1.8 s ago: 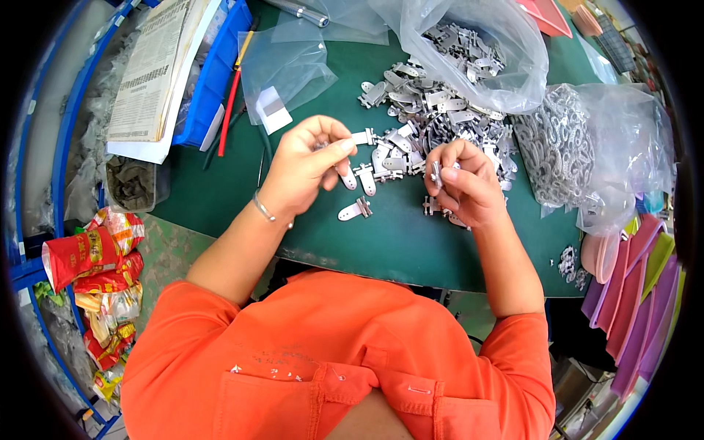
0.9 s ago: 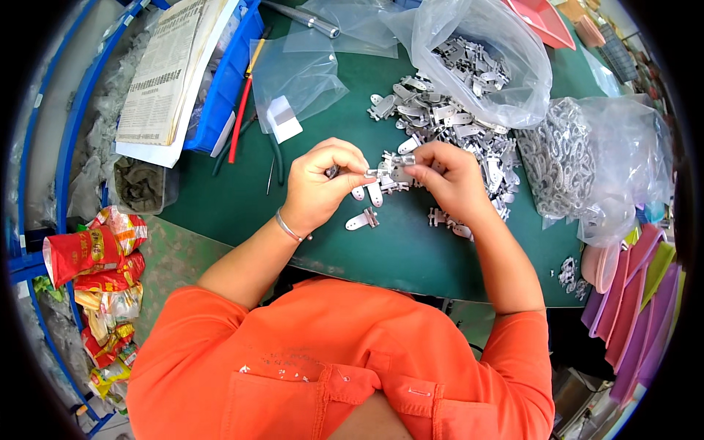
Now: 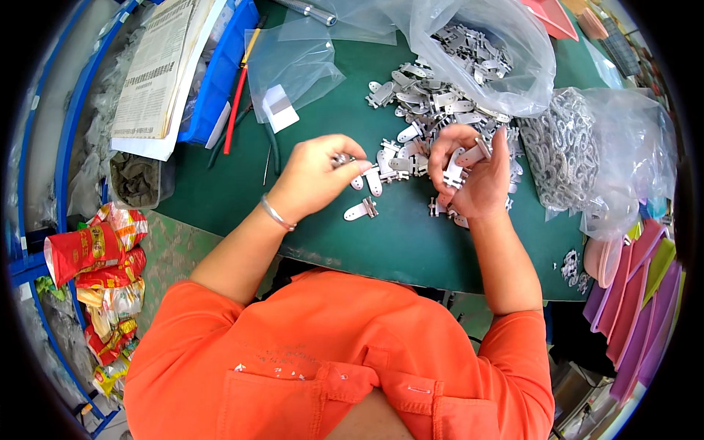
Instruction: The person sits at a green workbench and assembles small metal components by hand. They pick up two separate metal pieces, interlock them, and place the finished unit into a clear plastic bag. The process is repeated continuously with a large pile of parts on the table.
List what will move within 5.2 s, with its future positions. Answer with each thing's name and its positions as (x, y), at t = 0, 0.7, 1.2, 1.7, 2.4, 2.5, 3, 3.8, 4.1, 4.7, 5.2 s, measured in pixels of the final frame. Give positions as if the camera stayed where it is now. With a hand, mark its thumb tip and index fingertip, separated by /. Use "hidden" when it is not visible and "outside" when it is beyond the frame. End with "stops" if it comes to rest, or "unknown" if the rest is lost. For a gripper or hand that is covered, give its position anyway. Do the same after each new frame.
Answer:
handful of silver metal clips: (344, 162) (367, 189) (363, 192) (354, 190) (412, 219) (428, 182) hidden hidden hidden hidden hidden
handful of silver metal clips: (462, 165) (425, 183) (432, 186) (434, 193) (420, 215) (431, 182) hidden hidden hidden hidden hidden
silver metal clip: (373, 181) (373, 181) (373, 181) (373, 181) (373, 181) (368, 180) (351, 173) (385, 187) (367, 169) hidden hidden
handful of silver metal clips: hidden hidden hidden hidden hidden hidden hidden (409, 190) (454, 176) hidden hidden
left hand: (366, 169)/(361, 162) (374, 198)/(372, 186) (380, 198)/(382, 189) (386, 204)/(381, 188) (430, 212)/(432, 203) (404, 170)/(405, 160) (349, 185)/(343, 154) (375, 191)/(373, 183) (369, 184)/(369, 150) (390, 160)/(381, 146) (380, 162)/(387, 143)
right hand: (496, 127)/(446, 134) (414, 187)/(419, 175) (439, 186)/(440, 182) (435, 197)/(433, 191) (426, 148)/(393, 154) (449, 143)/(425, 144) (434, 119)/(416, 109) (408, 188)/(407, 180) (449, 189)/(450, 167) (421, 185)/(416, 174) (423, 185)/(410, 172)

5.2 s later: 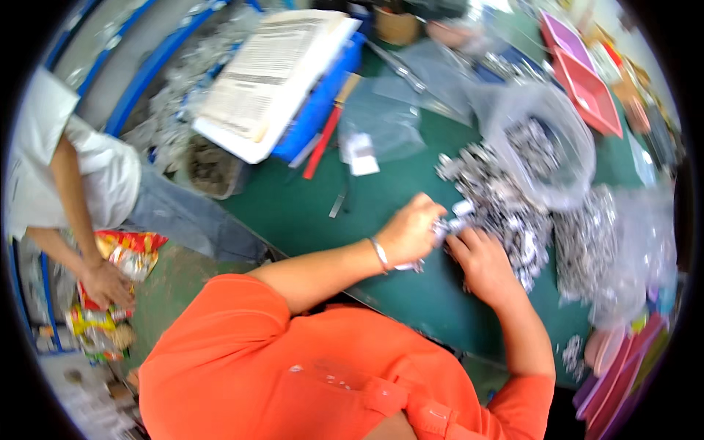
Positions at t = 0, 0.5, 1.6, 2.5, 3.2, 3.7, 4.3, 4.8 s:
handful of silver metal clips: hidden hidden (418, 249) (404, 251) (409, 246) (398, 226) (416, 248) (414, 244)
handful of silver metal clips: hidden hidden (504, 250) (434, 271) hidden hidden (458, 261) (459, 260)
left hand: (433, 225)/(443, 211) (440, 244)/(440, 229) (430, 252)/(429, 237) (421, 263)/(421, 258) (423, 263)/(428, 244) (420, 236)/(416, 226) (436, 265)/(438, 245) (436, 260)/(439, 240)
right hand: (463, 254)/(455, 240) (454, 252)/(452, 237) (512, 247)/(507, 235) (427, 270)/(430, 259) (456, 257)/(457, 251) (446, 253)/(456, 253) (451, 268)/(446, 260) (452, 263)/(447, 260)

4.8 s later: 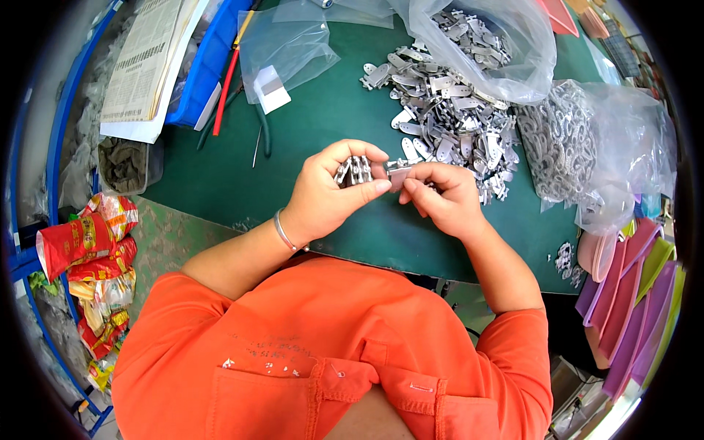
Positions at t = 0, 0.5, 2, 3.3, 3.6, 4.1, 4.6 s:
pile of silver metal clips: (453, 117) (453, 117) (405, 150) (394, 146) (398, 152) (407, 148) (407, 148)
handful of silver metal clips: (353, 172) (401, 201) hidden hidden hidden hidden hidden
handful of silver metal clips: (414, 178) (403, 202) hidden hidden hidden hidden hidden
silver metal clip: hidden hidden (518, 136) (518, 136) (511, 148) (496, 172) (440, 234)
handful of silver metal clips: hidden hidden hidden hidden hidden (416, 135) (422, 221)
left hand: (384, 184)/(381, 159) (420, 202)/(429, 179) (380, 123)/(390, 98) (452, 85)/(450, 75) (438, 115)/(454, 110) (426, 148)/(432, 140) (424, 238)/(444, 205)
right hand: (406, 184)/(399, 181) (419, 144)/(391, 148) (422, 170)/(428, 145) (473, 132)/(470, 103) (499, 151)/(500, 136) (492, 183)/(501, 162) (450, 234)/(452, 224)

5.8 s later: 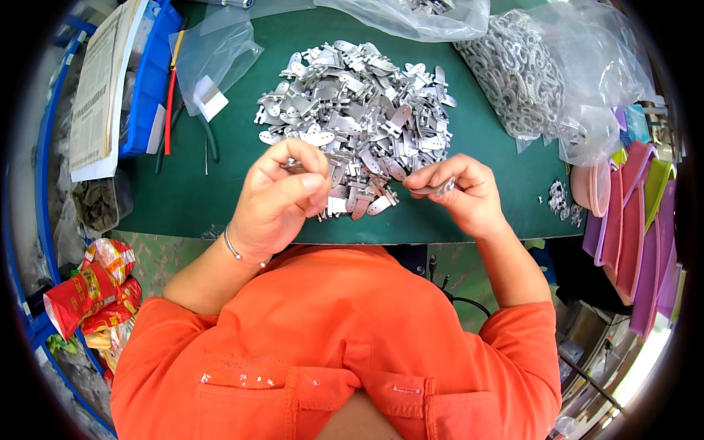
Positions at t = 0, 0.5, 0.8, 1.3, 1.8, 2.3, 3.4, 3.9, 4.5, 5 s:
silver metal clip: (436, 188) (394, 178) (394, 171) hidden hidden hidden hidden hidden hidden hidden
handful of silver metal clips: (294, 166) (275, 163) (256, 157) (298, 150) (287, 137) (276, 137) (257, 175) hidden hidden (285, 150)
handful of silver metal clips: hidden hidden hidden hidden hidden hidden (389, 135) hidden hidden (370, 145)
left hand: (311, 174)/(307, 171) (311, 167)/(300, 165) (290, 155)/(282, 153) (310, 152)/(310, 138) (302, 141)/(299, 113) (298, 143)/(286, 115) (245, 131)/(273, 118) (306, 156)/(306, 138) (290, 150)/(288, 142) (312, 155)/(309, 143)
right hand: (431, 194)/(430, 176) (389, 181)/(370, 143) (386, 180)/(377, 163) (357, 136)/(358, 121) (372, 129)/(376, 123) (358, 126)/(359, 118) (403, 134)/(394, 94) (352, 167)/(370, 152) (368, 176)/(353, 155) (373, 161)/(376, 153)

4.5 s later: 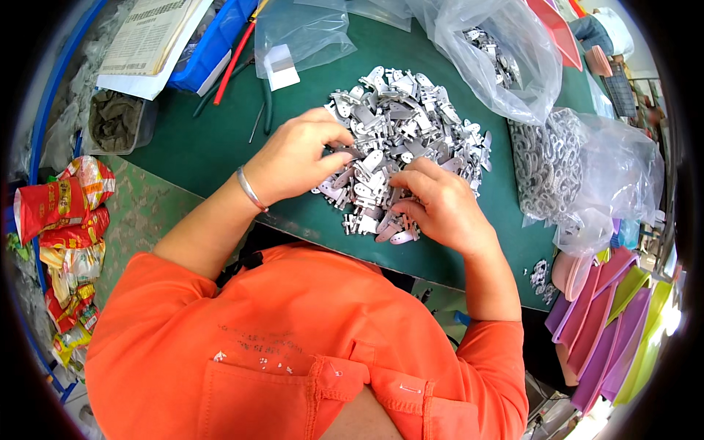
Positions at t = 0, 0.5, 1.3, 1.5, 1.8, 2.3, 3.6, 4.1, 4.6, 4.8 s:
handful of silver metal clips: hidden (347, 155) (330, 162) (324, 130) (332, 136) (343, 144) (334, 146) (338, 150) (348, 163) (349, 161)
handful of silver metal clips: hidden (420, 180) (490, 198) (468, 195) hidden hidden (415, 196) (413, 199) (418, 207) (464, 211)
left hand: (344, 154)/(345, 146) (370, 169)/(372, 158) (325, 135)/(367, 123) (345, 145)/(351, 138) (358, 170)/(363, 158) (357, 149)/(364, 134) (360, 156)/(365, 138) (364, 164)/(367, 146) (370, 180)/(373, 163) (369, 176)/(375, 158)
right hand: (404, 205)/(401, 183) (417, 195)/(423, 189) (487, 213)/(483, 184) (476, 188)/(466, 177) (393, 207)/(380, 187) (402, 208)/(390, 189) (407, 189)/(407, 181) (395, 197)/(411, 194) (413, 213)/(418, 202) (472, 213)/(464, 188)

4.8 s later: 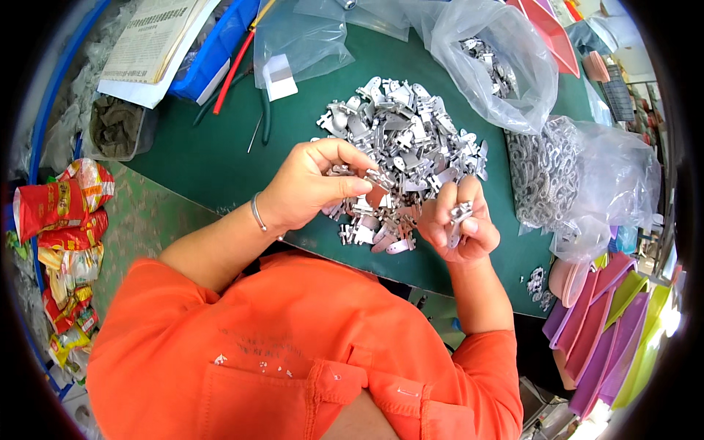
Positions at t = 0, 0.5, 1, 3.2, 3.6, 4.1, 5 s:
handful of silver metal clips: (344, 172) (408, 177) hidden hidden hidden hidden hidden
handful of silver metal clips: (458, 220) (414, 174) hidden hidden hidden hidden hidden
handful of silver metal clips: hidden hidden hidden hidden hidden (363, 182) (347, 182)
handful of silver metal clips: hidden hidden hidden (402, 197) (425, 191) (428, 184) (464, 216)
left hand: (363, 186)/(369, 168) (433, 175)/(441, 159) (371, 186)/(370, 168) (368, 202)/(365, 189) (368, 194)/(370, 188) (379, 192)/(380, 186) (335, 149)/(358, 159)
right hand: (466, 221)/(458, 197) (439, 133)/(408, 128) (483, 107)/(482, 91) (396, 199)/(403, 184) (427, 187)/(431, 182) (429, 183)/(432, 175) (469, 203)/(460, 185)

